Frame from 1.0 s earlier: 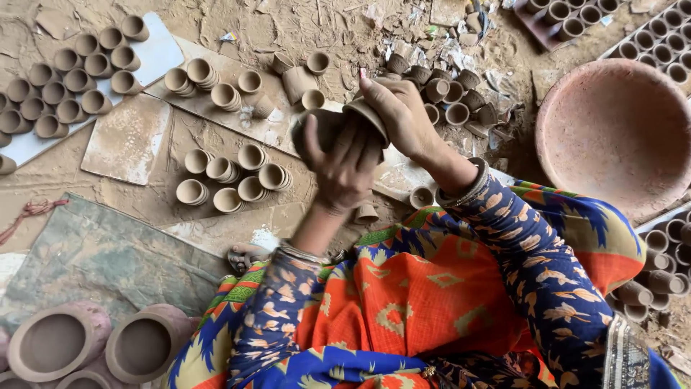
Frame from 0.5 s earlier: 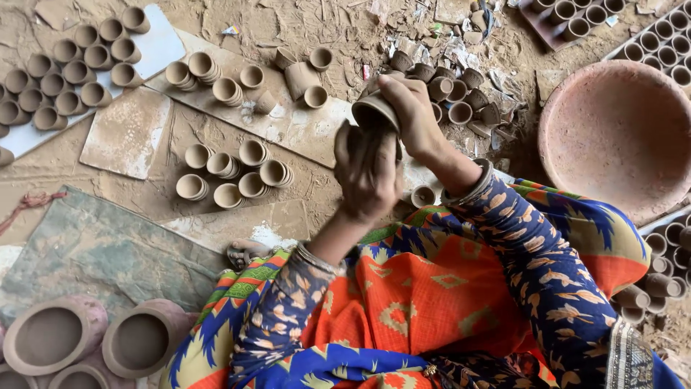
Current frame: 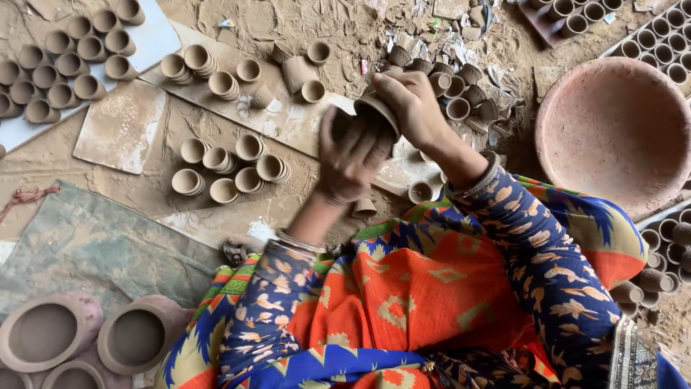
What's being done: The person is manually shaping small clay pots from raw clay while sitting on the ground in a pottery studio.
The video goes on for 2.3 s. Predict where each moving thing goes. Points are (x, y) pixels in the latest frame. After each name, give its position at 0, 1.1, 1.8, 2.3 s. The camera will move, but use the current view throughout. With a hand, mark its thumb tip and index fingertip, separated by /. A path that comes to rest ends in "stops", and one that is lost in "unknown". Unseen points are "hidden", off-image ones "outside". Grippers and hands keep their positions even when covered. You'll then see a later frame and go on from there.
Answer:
small clay cup: (379, 111) (394, 99) (376, 104) (393, 132)
clay-stained wiping cloth: (348, 129) (303, 97) (345, 126) (306, 124)
left hand: (383, 145)/(384, 121) (296, 110)/(299, 86) (322, 118)/(329, 101) (295, 129)/(298, 111)
right hand: (378, 80)/(365, 102) (408, 62)/(370, 84) (373, 118)/(363, 114) (404, 113)/(381, 112)

